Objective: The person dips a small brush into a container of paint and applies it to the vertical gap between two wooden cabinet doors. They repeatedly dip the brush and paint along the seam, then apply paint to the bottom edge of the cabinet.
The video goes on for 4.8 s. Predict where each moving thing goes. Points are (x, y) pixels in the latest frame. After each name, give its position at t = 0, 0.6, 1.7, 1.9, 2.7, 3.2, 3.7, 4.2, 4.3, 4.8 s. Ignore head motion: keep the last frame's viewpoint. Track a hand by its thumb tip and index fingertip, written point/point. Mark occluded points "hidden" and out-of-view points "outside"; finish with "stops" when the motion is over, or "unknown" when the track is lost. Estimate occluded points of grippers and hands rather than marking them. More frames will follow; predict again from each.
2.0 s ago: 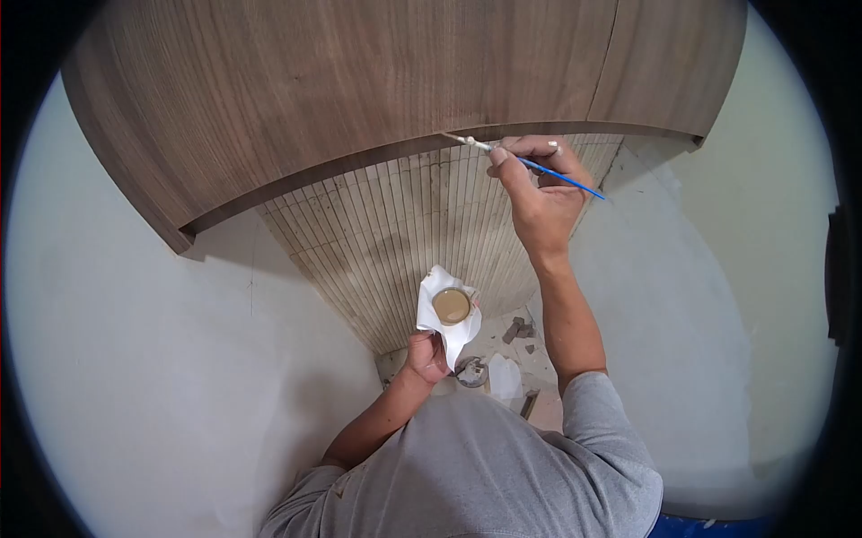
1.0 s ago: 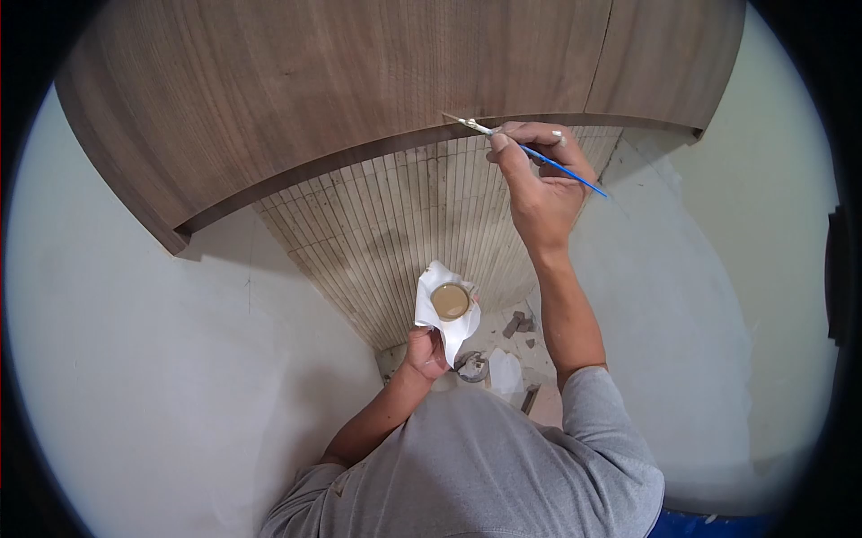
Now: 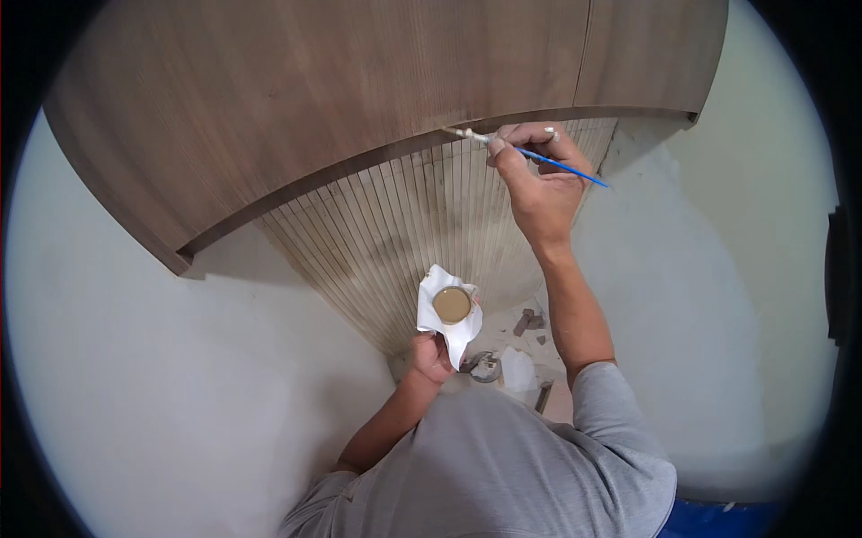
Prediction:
small blue-handled paintbrush: (527, 153) (541, 155) (558, 150) (552, 160) (474, 186) (432, 201) (427, 206) (464, 202) (436, 206) (493, 192)
right hand: (498, 142)/(508, 141) (514, 142)/(521, 143) (532, 137)/(539, 141) (527, 150)/(533, 148) (465, 189)/(496, 110) (431, 197)/(423, 121) (427, 203)/(411, 127) (456, 198)/(468, 120) (434, 205)/(427, 128) (483, 191)/(504, 117)

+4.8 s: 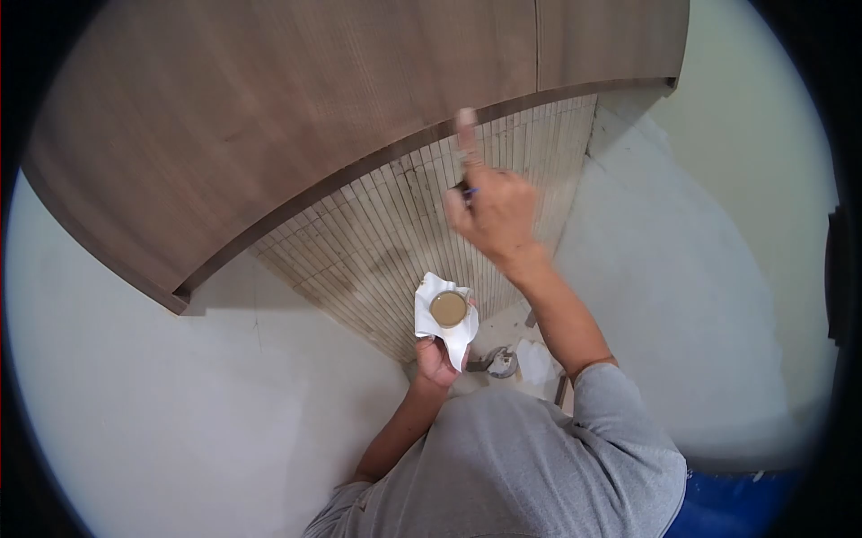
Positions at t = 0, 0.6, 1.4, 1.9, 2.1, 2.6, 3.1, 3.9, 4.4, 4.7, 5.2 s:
small blue-handled paintbrush: (469, 192) (545, 210) (565, 258) (601, 219) (602, 194) (612, 133) (591, 205) (590, 228) (551, 233) (549, 233) (558, 221)
small cup of tan paint with white cloth: (448, 309) (448, 308) (449, 314) (453, 313) (449, 313) (431, 308) (471, 296) (519, 271) stops
left hand: (422, 313)/(440, 287) (422, 311)/(437, 287) (431, 320)/(444, 296) (435, 331)/(442, 293) (430, 327)/(436, 293) (411, 313)/(420, 290) (443, 294)/(457, 272) (488, 274)/(514, 259) (497, 284)/(516, 268) (497, 281)/(517, 266) (493, 273)/(513, 256)
right hand: (461, 192)/(467, 115) (527, 203)/(545, 141) (551, 253)/(549, 228) (584, 211)/(581, 206) (582, 188)/(580, 182) (591, 139)/(589, 130) (580, 209)/(571, 204) (577, 238)/(576, 236) (544, 242)/(542, 237) (543, 245)/(541, 238) (550, 232)/(550, 230)

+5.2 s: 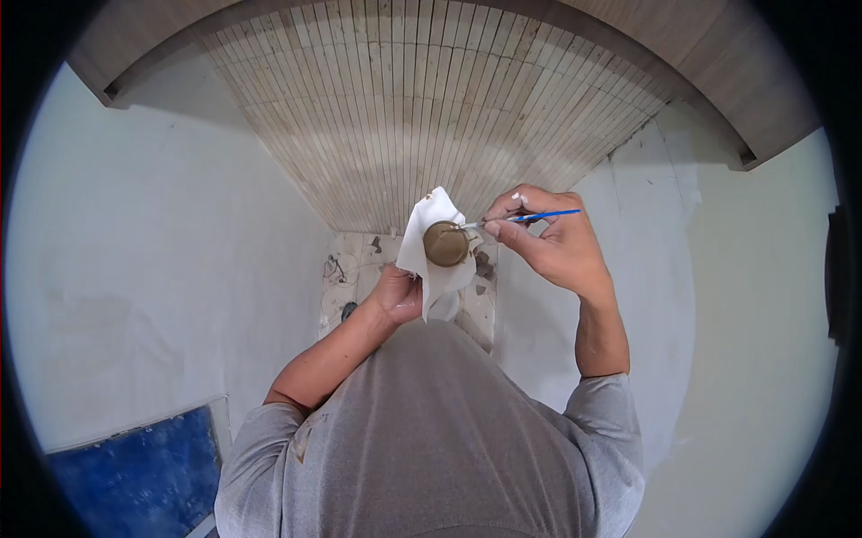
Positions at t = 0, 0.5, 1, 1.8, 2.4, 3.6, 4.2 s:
small blue-handled paintbrush: (516, 218) (526, 212) (525, 214) (491, 235) (477, 242) (493, 234) (482, 230)
left hand: (409, 230)/(448, 219) (413, 231)/(455, 212) (406, 222)/(445, 212) (406, 253)/(447, 229) (410, 252)/(445, 235) (402, 229)/(442, 217) (405, 232)/(448, 217)
right hand: (496, 226)/(499, 222) (504, 223)/(505, 217) (510, 225)/(508, 219) (489, 245)/(482, 238) (475, 253)/(469, 249) (495, 242)/(485, 237) (480, 238)/(478, 231)

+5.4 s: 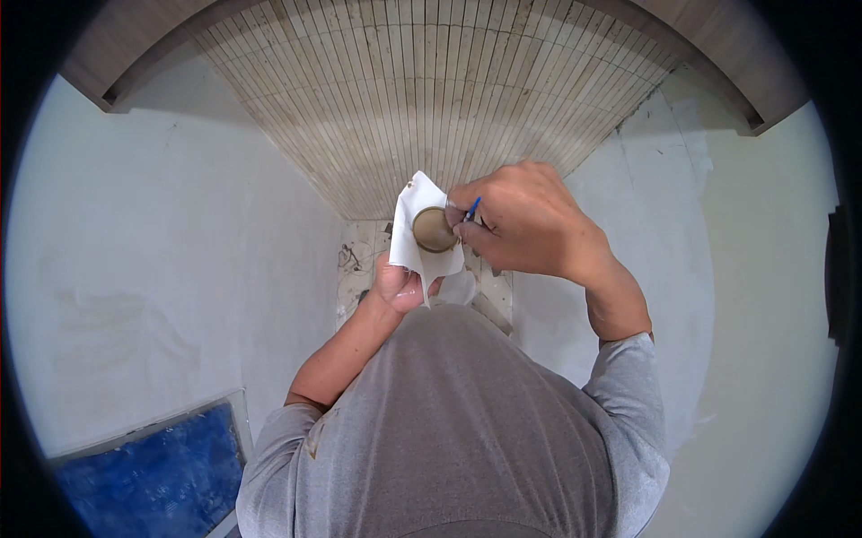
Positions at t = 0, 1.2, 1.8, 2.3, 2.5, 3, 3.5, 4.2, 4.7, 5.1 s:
small blue-handled paintbrush: (469, 217) (461, 193) (465, 209) (464, 203) (467, 212) (493, 253) (505, 246) (515, 232) (514, 232) (635, 136)
small cup of tan paint with white cloth: (434, 230) (436, 225) (436, 228) (437, 232) (436, 231) (427, 218) (428, 218) (428, 218) (424, 221) (416, 221)
left hand: (399, 222)/(432, 203) (398, 213)/(434, 199) (395, 227)/(437, 212) (406, 235)/(444, 219) (406, 238)/(444, 221) (404, 224)/(436, 202) (408, 228)/(434, 200) (405, 231)/(432, 200) (400, 233)/(433, 199) (391, 221)/(419, 192)
right hand: (479, 222)/(474, 219) (464, 203)/(462, 198) (466, 220)/(468, 216) (467, 214)/(468, 210) (460, 226)/(456, 217) (480, 250)/(474, 243) (490, 247)/(490, 240) (489, 231)/(498, 235) (488, 237)/(488, 233) (607, 145)/(613, 133)

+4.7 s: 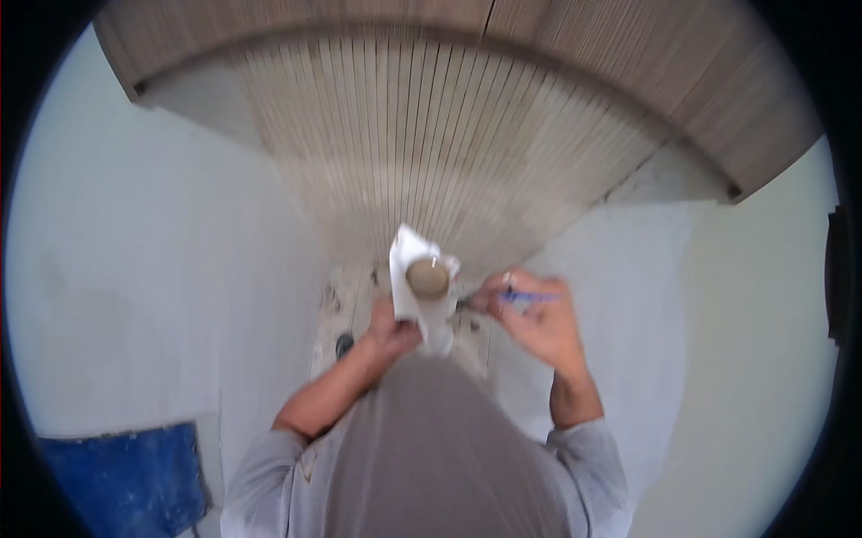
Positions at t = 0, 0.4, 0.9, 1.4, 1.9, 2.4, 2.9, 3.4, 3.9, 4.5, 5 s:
small blue-handled paintbrush: (510, 296) (622, 226) hidden hidden hidden hidden hidden hidden hidden hidden hidden
left hand: (405, 287)/(436, 259) (397, 275)/(424, 251) (391, 274)/(415, 252) (396, 275)/(421, 252) (391, 266)/(415, 251) (395, 270)/(416, 250) (389, 264)/(415, 252) (393, 263)/(419, 253) (393, 262)/(419, 250) (397, 258)/(427, 250) (400, 261)/(426, 251)
right hand: (488, 299)/(488, 296) (599, 234)/(605, 223) unknown

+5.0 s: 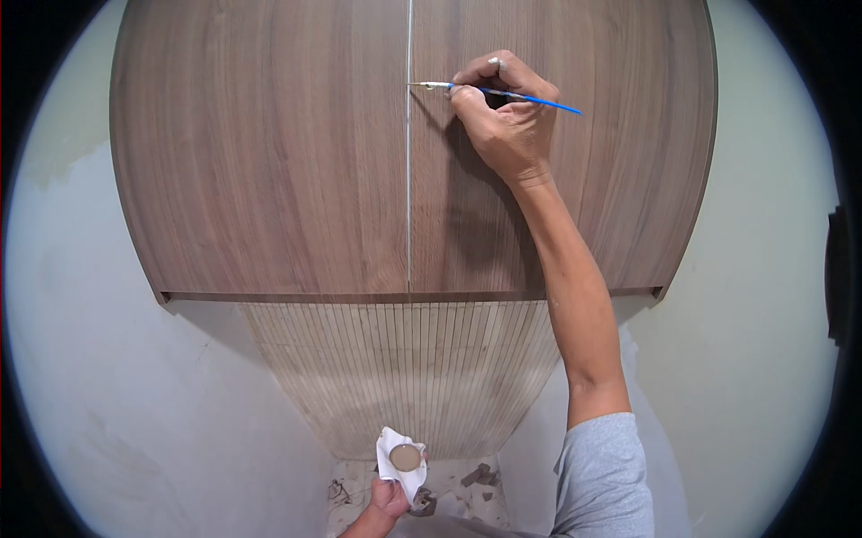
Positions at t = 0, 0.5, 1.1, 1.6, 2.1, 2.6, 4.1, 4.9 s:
small blue-handled paintbrush: (496, 93) (497, 100) (491, 102) (491, 102) (490, 103) (490, 111) (499, 185) (434, 441)
right hand: (470, 89)/(463, 88) (467, 95)/(467, 99) (461, 97)/(456, 99) (462, 89)/(471, 99) (458, 93)/(470, 105) (454, 102)/(471, 115) (473, 184)/(475, 186) (423, 448)/(422, 442)

